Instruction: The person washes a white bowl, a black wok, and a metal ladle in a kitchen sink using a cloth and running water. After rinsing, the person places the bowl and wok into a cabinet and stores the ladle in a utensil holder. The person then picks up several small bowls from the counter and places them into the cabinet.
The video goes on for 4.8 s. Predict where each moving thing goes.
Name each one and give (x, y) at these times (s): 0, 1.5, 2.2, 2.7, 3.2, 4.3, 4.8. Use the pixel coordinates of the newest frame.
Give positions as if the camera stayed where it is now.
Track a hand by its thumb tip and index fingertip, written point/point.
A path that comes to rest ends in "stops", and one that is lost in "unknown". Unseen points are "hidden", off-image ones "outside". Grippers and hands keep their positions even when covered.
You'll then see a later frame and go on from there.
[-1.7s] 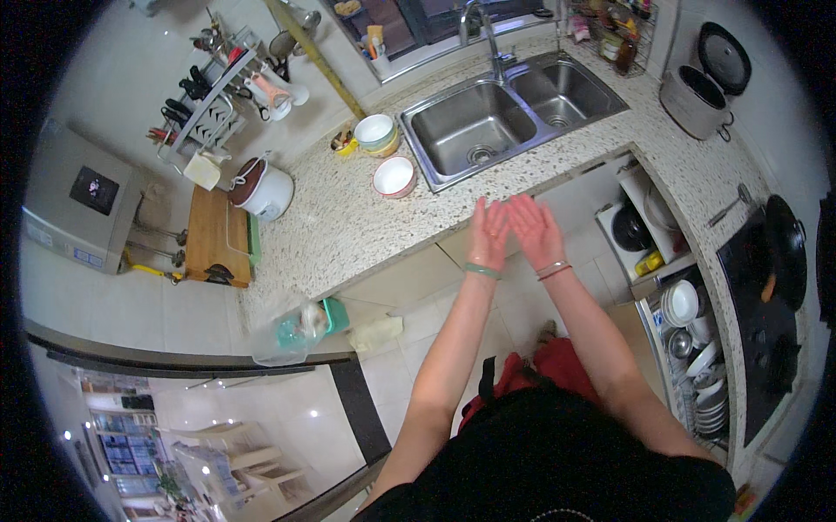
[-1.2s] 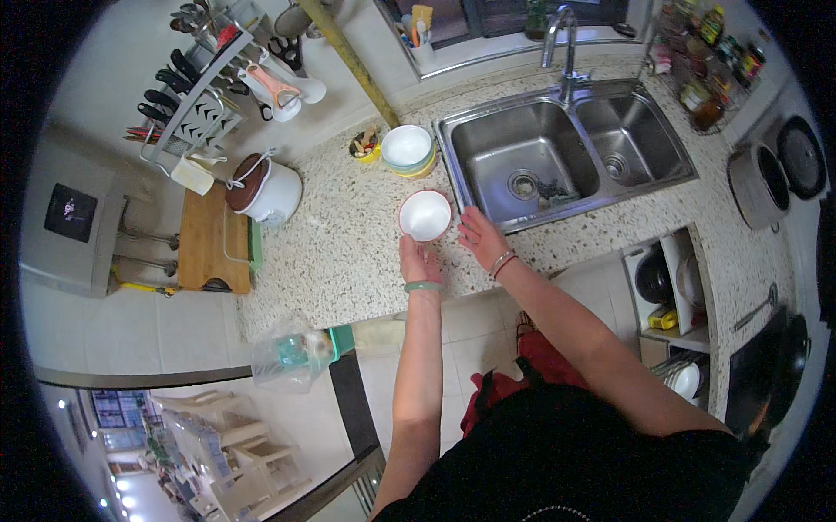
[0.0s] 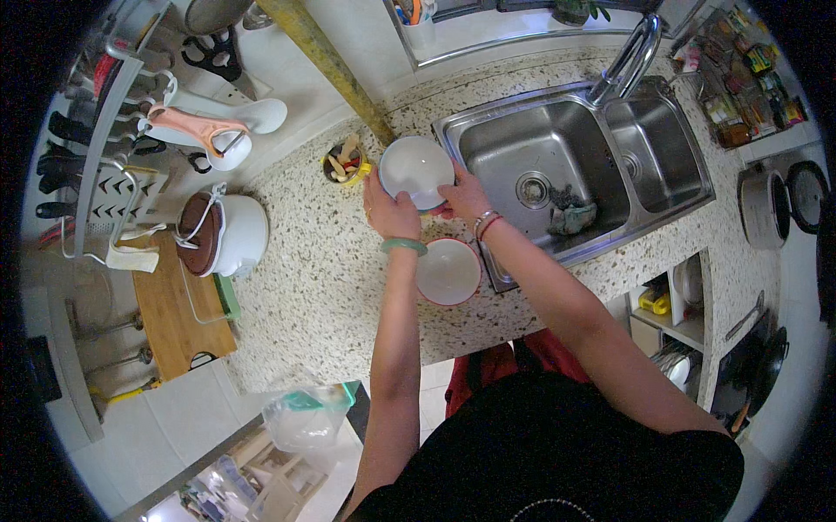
white bowl with light blue rim: (417, 172) (517, 176) (693, 319) (668, 409) (657, 396) hidden hidden
left hand: (398, 196)/(371, 169) (468, 174)/(447, 148) (664, 307)/(674, 280) (657, 397)/(654, 393) (644, 381)/(636, 394) (660, 287)/(652, 278) (403, 183)/(367, 177)
right hand: (439, 191)/(446, 161) (529, 196)/(535, 180) (690, 329)/(688, 316) (664, 407)/(666, 410) (646, 390)/(651, 394) (676, 301)/(661, 286) (449, 179)/(459, 179)

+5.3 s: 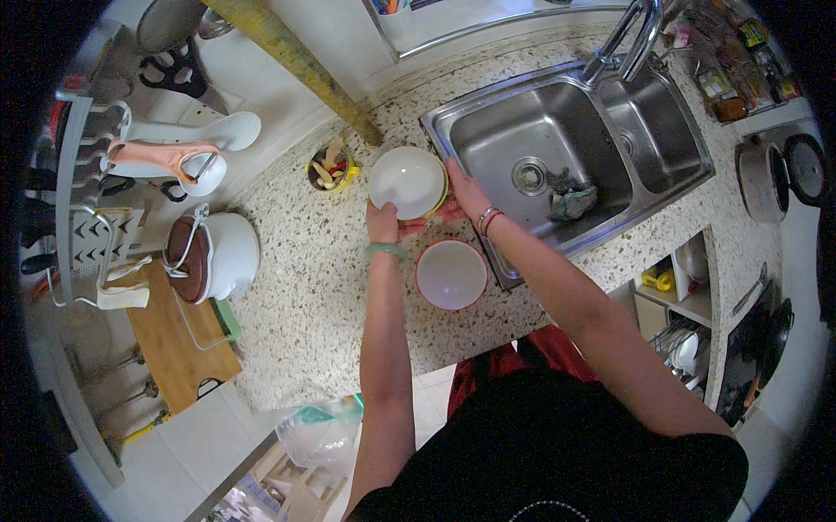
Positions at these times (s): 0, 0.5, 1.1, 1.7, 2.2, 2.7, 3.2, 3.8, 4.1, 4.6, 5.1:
white bowl with yellow rim: (421, 193) (454, 177) (511, 169) (521, 176) (540, 176) (559, 176) (617, 214) (702, 359) (675, 392) (654, 382) hidden
white bowl with pale green rim: (406, 183) (424, 174) (407, 173) stops
left hand: (393, 203)/(386, 187) (415, 199)/(419, 187) (412, 198)/(392, 184) (407, 206)/(408, 198) (495, 158)/(496, 148) (515, 152)/(523, 144) (591, 177)/(595, 174) (707, 341)/(704, 334) (675, 373)/(668, 370) (642, 383)/(641, 386) (631, 378)/(627, 379)
right hand: (451, 158)/(439, 172) (462, 174)/(460, 168) (529, 188)/(530, 172) (539, 195)/(546, 168) (562, 200)/(561, 163) (574, 198)/(580, 158) (623, 226)/(615, 216) (702, 370)/(694, 355) (682, 400)/(677, 399) (660, 381)/(663, 385) (657, 367)/(657, 371)

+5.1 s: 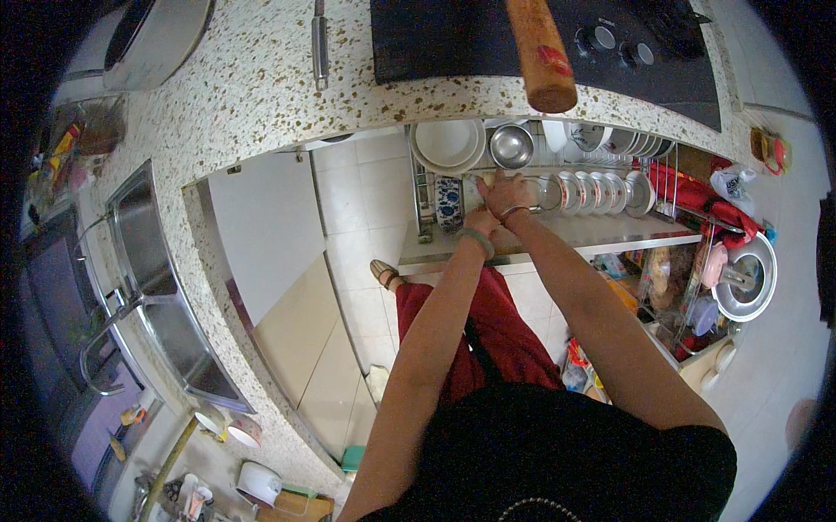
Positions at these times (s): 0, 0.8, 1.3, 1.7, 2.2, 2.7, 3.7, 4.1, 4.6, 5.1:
white bowl with pale green rim: (210, 419) (210, 419) (210, 419) (210, 419) (207, 411) (184, 380) (193, 363) (216, 335) (466, 199) (540, 186)
left hand: (491, 211)/(495, 211) (344, 216)/(379, 190) (194, 402)/(193, 377) (216, 435)/(218, 424) (216, 419)/(214, 413) (204, 375)/(199, 365) (192, 377)/(191, 359) (210, 347)/(205, 326) (435, 215)/(430, 194) (541, 233)/(537, 223)
right hand: (474, 183)/(496, 169) (438, 168)/(399, 177) (184, 360)/(189, 363) (191, 397)/(202, 389) (197, 401)/(200, 393) (180, 388)/(168, 371) (204, 364)/(199, 339) (235, 334)/(233, 315) (494, 209)/(499, 184) (533, 194)/(551, 172)

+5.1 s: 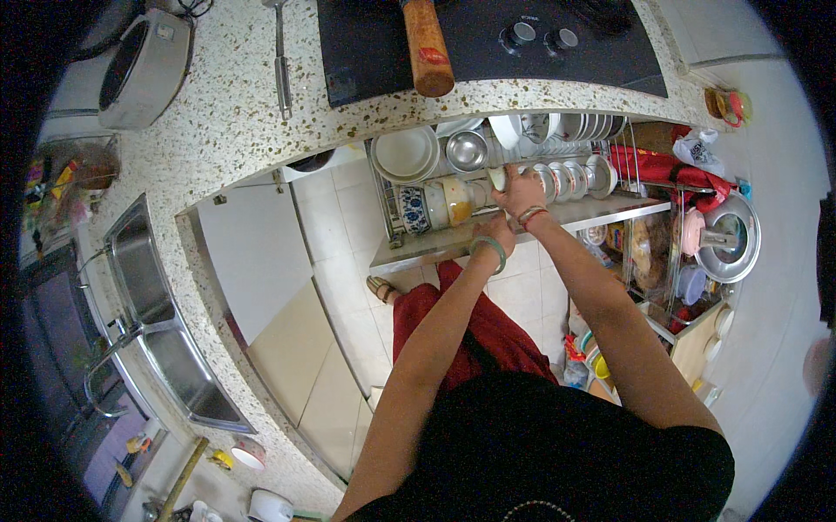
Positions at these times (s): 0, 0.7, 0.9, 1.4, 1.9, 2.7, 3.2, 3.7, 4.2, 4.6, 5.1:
white bowl with pale green rim: (500, 181) (474, 193) (474, 193) hidden hidden hidden hidden hidden hidden hidden hidden
white bowl with red rim and pattern: (248, 453) (248, 453) (248, 453) (248, 453) (248, 453) (259, 437) (203, 420) (185, 417) (187, 382) (210, 334) (442, 189)
left hand: (508, 225)/(504, 217) (485, 226)/(485, 218) (483, 226)/(479, 212) (359, 201)/(385, 185) (226, 388)/(228, 363) (263, 444)/(258, 441) (208, 428)/(204, 415) (196, 406)/(196, 381) (185, 409)/(186, 380) (189, 358)/(195, 329) (394, 195)/(415, 187)
right hand: (494, 189)/(509, 166) (461, 188)/(480, 173) (465, 188)/(481, 174) (431, 159)/(405, 171) (224, 342)/(229, 347) (253, 429)/(253, 423) (200, 419)/(191, 401) (201, 409)/(177, 407) (187, 374)/(187, 360) (220, 324)/(221, 307) (464, 187)/(470, 165)

